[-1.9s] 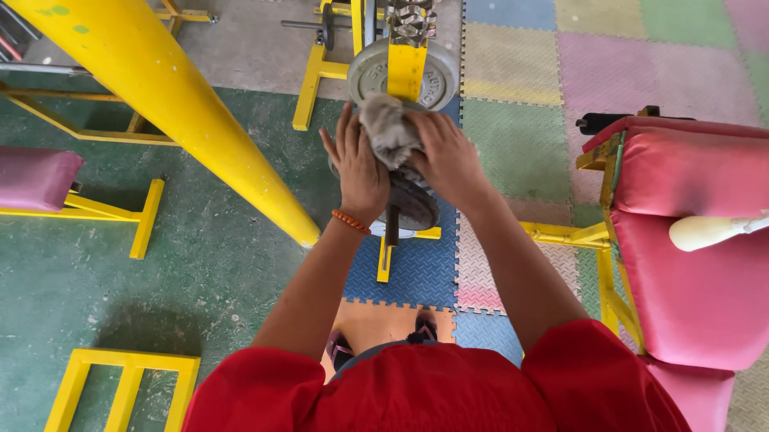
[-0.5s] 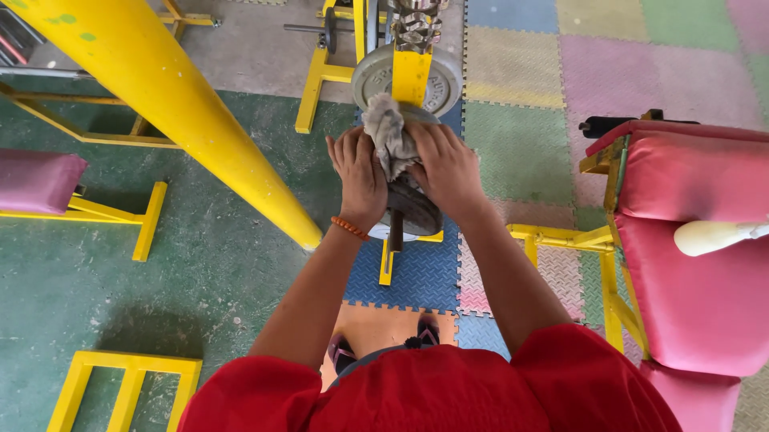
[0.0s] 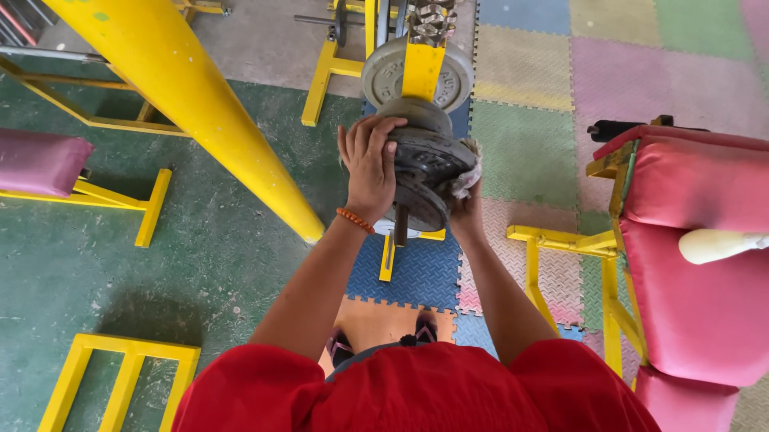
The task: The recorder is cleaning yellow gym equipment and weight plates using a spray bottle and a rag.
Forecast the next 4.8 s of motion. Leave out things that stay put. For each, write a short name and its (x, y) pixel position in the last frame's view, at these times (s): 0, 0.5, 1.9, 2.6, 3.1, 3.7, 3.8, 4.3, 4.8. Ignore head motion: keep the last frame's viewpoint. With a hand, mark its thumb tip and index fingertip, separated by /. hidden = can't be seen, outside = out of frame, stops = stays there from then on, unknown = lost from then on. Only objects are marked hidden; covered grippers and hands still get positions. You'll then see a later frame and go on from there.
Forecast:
gray cleaning rag: (466, 170) (403, 131) (415, 126) (470, 134) (480, 150) (428, 124) (404, 122) (478, 177) (455, 135)
medium black weight plate: (425, 156) (411, 169) (422, 163) (420, 142) (422, 150) (413, 154) (411, 161) (427, 155) (418, 150)
left hand: (390, 137)/(403, 116) (391, 140)/(390, 130) (386, 140)/(386, 116) (375, 139)/(373, 107) (384, 137)/(383, 108) (386, 144)/(373, 107) (384, 145)/(372, 110) (389, 140)/(390, 108) (392, 146)/(390, 108)
right hand: (458, 184)/(472, 163) (425, 157)/(421, 114) (440, 149)/(439, 114) (463, 160)/(480, 126) (448, 163)/(485, 123) (447, 160)/(450, 115) (433, 151)/(431, 105) (453, 182)/(449, 175) (457, 164)/(469, 131)

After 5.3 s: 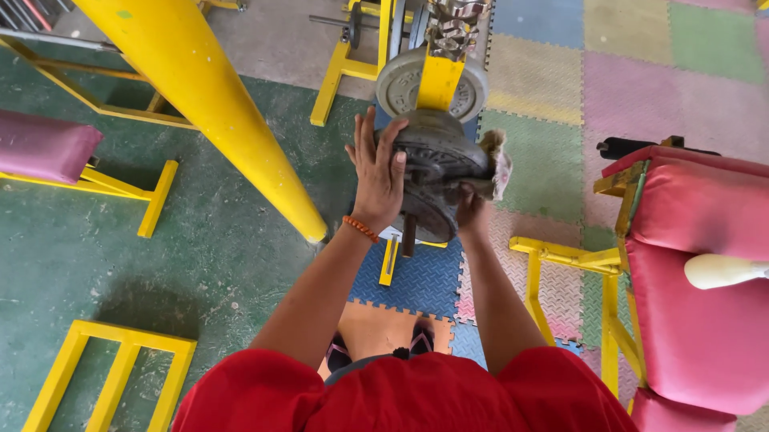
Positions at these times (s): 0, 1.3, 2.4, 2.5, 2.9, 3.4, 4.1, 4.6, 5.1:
gray cleaning rag: (494, 168) (464, 161) (376, 169) (385, 166) (428, 168) (483, 129) (493, 151) (491, 102) (473, 120)
small black weight plate: (422, 212) (412, 171) (413, 147) (418, 143) (387, 118) (410, 167) (415, 185) (408, 203) (408, 203)
medium black weight plate: (435, 162) (413, 137) (413, 137) (413, 137) (413, 137) (412, 155) (418, 172) (411, 192) (411, 192)
large dark gray weight plate: (435, 144) (435, 144) (435, 144) (435, 144) (378, 87) (414, 137) (422, 151) (417, 174) (417, 174)
left hand: (399, 150)/(405, 118) (400, 143)/(338, 135) (384, 179)/(369, 164) (381, 172)/(381, 164) (346, 119)/(355, 107) (403, 168)/(366, 113) (398, 186)/(365, 135) (425, 109)/(383, 107) (436, 136)/(399, 105)
right hand: (462, 187)/(468, 176) (446, 181)/(474, 181) (406, 188)/(418, 157) (412, 186)/(423, 154) (432, 195)/(443, 191) (433, 181)/(466, 129) (473, 182)/(479, 181) (490, 137)/(506, 107) (472, 152)/(463, 124)

